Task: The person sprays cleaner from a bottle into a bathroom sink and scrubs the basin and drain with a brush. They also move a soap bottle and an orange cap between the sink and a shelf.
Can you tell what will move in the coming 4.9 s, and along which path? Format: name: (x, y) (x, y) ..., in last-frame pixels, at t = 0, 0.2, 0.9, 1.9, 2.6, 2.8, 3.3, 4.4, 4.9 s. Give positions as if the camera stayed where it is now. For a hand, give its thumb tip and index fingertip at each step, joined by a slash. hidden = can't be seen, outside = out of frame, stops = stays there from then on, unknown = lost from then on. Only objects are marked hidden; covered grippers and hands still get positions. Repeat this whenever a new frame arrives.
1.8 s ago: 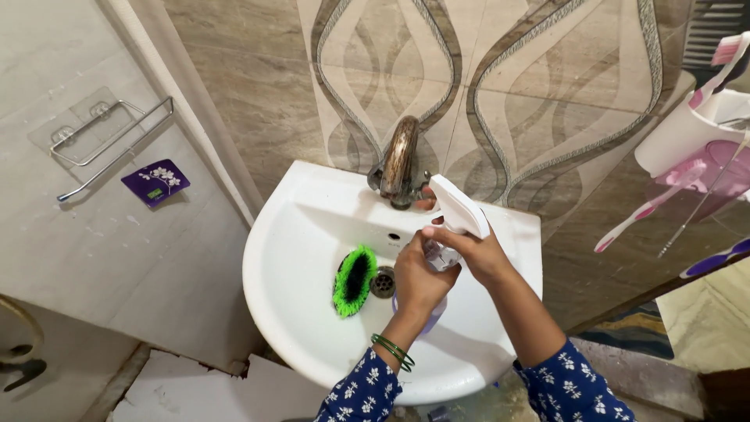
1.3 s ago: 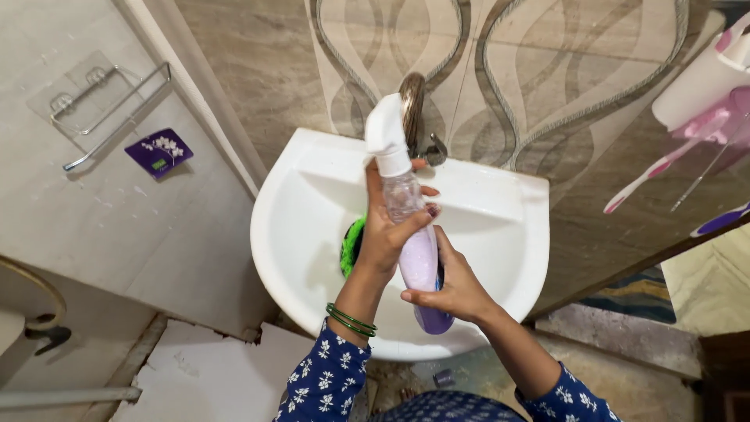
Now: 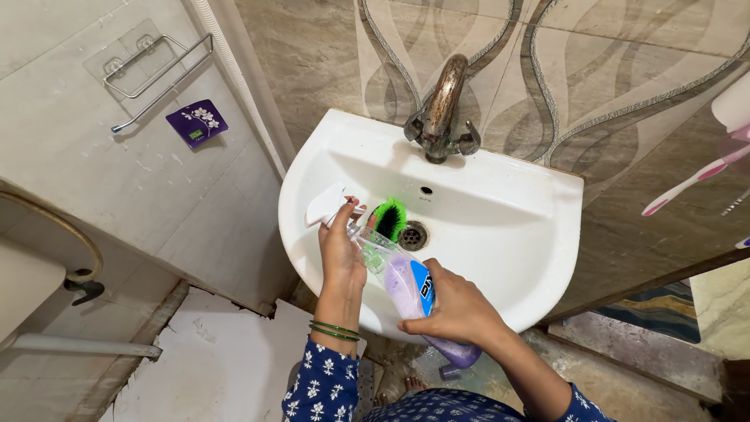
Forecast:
clear bottle of purple cleaner: (414, 291) (412, 292) (408, 295) (398, 299) (396, 295) (394, 292) (424, 280) (501, 260) (519, 262)
white trigger spray head: (329, 207) (325, 214) (321, 215) (309, 225) (297, 233) (299, 226) (336, 199) (432, 162) (460, 160)
left hand: (350, 205)/(353, 202) (348, 208)/(353, 212) (343, 211)/(347, 211) (330, 217)/(335, 220) (317, 218)/(327, 230) (316, 213)/(327, 225) (355, 187)/(365, 205) (458, 160)/(459, 172) (483, 163)/(486, 167)
right hand: (406, 330)/(430, 279) (409, 332)/(427, 273) (406, 336)/(425, 276) (396, 342)/(414, 277) (402, 337)/(408, 270) (398, 333)/(406, 267) (420, 324)/(434, 260) (488, 296)/(511, 251) (506, 295)/(528, 252)

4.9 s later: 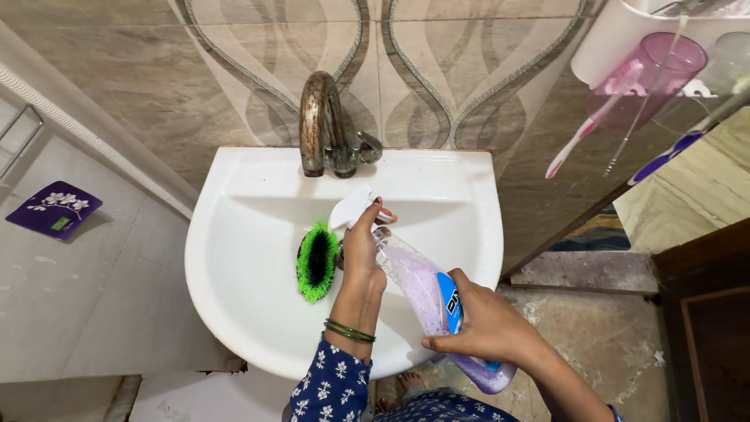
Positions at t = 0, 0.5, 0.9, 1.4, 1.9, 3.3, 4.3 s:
clear bottle of purple cleaner: (436, 302) (457, 337) (457, 386) outside outside outside outside
white trigger spray head: (353, 209) (379, 230) (390, 261) (382, 306) (365, 335) (336, 400) (343, 391)
left hand: (378, 205)/(383, 207) (406, 226)/(410, 232) (417, 262)/(418, 262) (411, 302)/(413, 309) (387, 330)/(393, 346) outside/(418, 403) outside/(437, 417)
right hand: (428, 347)/(446, 284) (441, 379)/(462, 309) outside/(471, 352) outside/(467, 400) outside (338, 415)/outside (334, 418)/(345, 405)

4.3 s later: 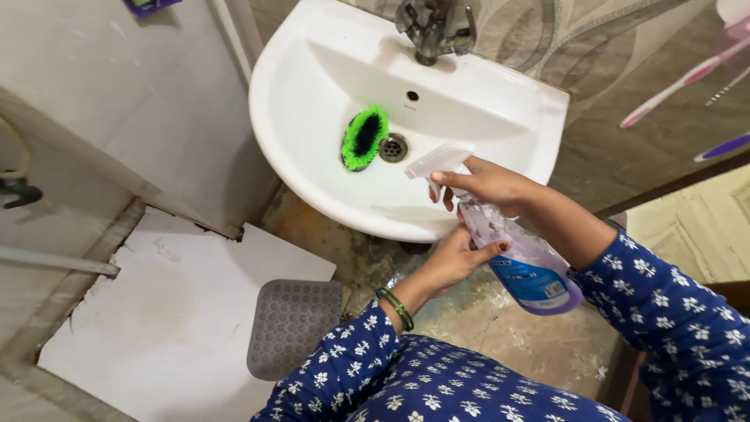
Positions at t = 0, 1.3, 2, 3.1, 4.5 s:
clear bottle of purple cleaner: (524, 264) (517, 250) (488, 219) (462, 186) (489, 118)
white trigger spray head: (441, 165) (422, 140) (399, 91) (397, 64) (595, 34)
left hand: (504, 245)/(501, 228) (494, 223)/(494, 221) (458, 176)/(464, 168) (448, 146)/(437, 132) (382, 153)/(374, 137)
right hand: (433, 178)/(432, 186) (404, 155)/(416, 171) (377, 111)/(393, 130) (376, 81)/(385, 93) (469, 101)/(475, 93)

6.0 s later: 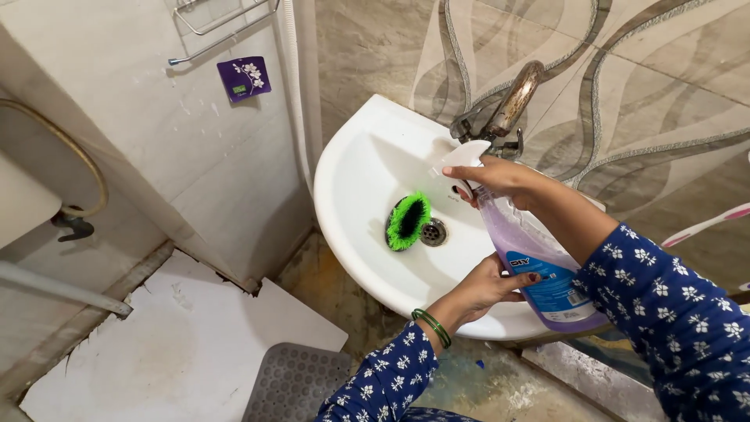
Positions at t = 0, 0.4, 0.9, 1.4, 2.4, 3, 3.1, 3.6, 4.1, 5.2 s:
clear bottle of purple cleaner: (536, 267) (534, 269) (526, 267) (519, 269) (519, 276) (524, 283) (524, 283) (526, 284) (522, 287) (514, 271)
white trigger spray head: (466, 157) (475, 152) (471, 151) (464, 152) (455, 159) (463, 163) (462, 164) (454, 170) (456, 170) (495, 145)
left hand: (536, 276)/(534, 261) (531, 277)/(530, 261) (520, 271)/(519, 259) (538, 266)/(528, 254) (529, 252)/(516, 242) (533, 256)/(522, 247) (533, 259)/(523, 250) (532, 259)/(524, 251) (528, 262)/(526, 260) (533, 257)/(512, 240)
right hand: (443, 172)/(456, 192) (453, 169)/(465, 187) (455, 171)/(458, 180) (444, 178)/(451, 182) (443, 189)/(438, 184) (441, 190)/(445, 189) (442, 190)/(445, 189) (438, 196)/(441, 198) (439, 196)/(447, 200) (468, 174)/(466, 163)

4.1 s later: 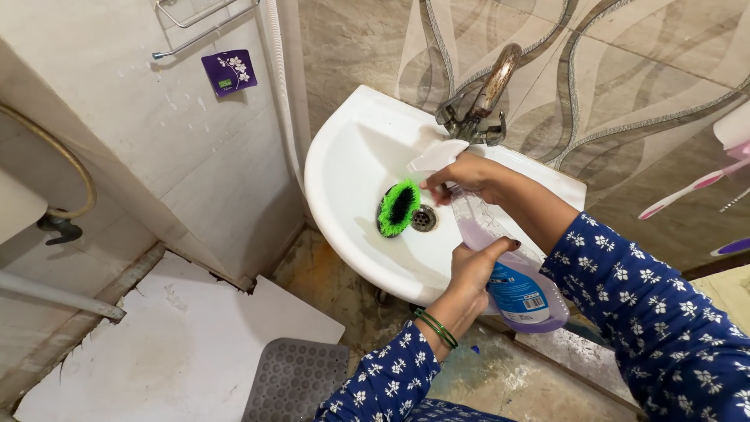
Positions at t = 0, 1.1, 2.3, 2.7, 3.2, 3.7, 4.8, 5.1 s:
clear bottle of purple cleaner: (507, 270) (498, 255) (505, 271) (510, 273) (513, 277) (522, 274) (493, 246) (474, 250)
white trigger spray head: (438, 158) (474, 131) (489, 130) (494, 130) (503, 129) (479, 144) (512, 106) (538, 59)
left hand: (512, 245)/(510, 243) (517, 239)/(495, 224) (513, 257)/(518, 245) (518, 260)/(521, 247) (523, 261)/(527, 244) (524, 256)/(529, 240) (500, 247)/(509, 226) (474, 251)/(506, 221)
right hand: (423, 185)/(431, 189) (449, 161)/(447, 150) (514, 155)/(491, 120) (507, 164)/(487, 107) (508, 160)/(476, 120) (464, 171)/(459, 171) (498, 137)/(478, 139) (544, 85)/(509, 98)

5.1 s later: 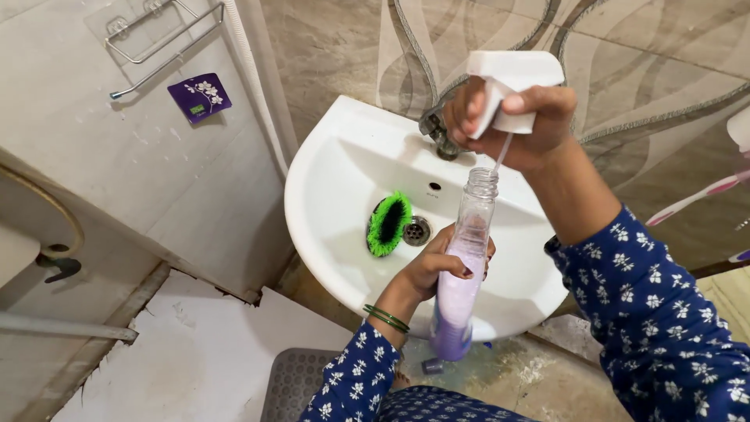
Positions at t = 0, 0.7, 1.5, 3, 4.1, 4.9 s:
clear bottle of purple cleaner: (461, 272) (460, 258) (439, 233) (429, 195) (432, 200) (478, 254)
white trigger spray head: (513, 80) (371, 113) (324, 109) (312, 61) (330, 62) (410, 99)
left hand: (460, 274)/(493, 239) (445, 215)/(433, 210) (411, 191)/(412, 191) (408, 149)/(411, 161) (417, 152)/(420, 170) (485, 205)/(463, 209)
right hand: (521, 107)/(485, 121) (343, 137)/(355, 122) (303, 134)/(318, 120) (287, 83)/(310, 69) (308, 79)/(329, 69) (379, 124)/(394, 97)

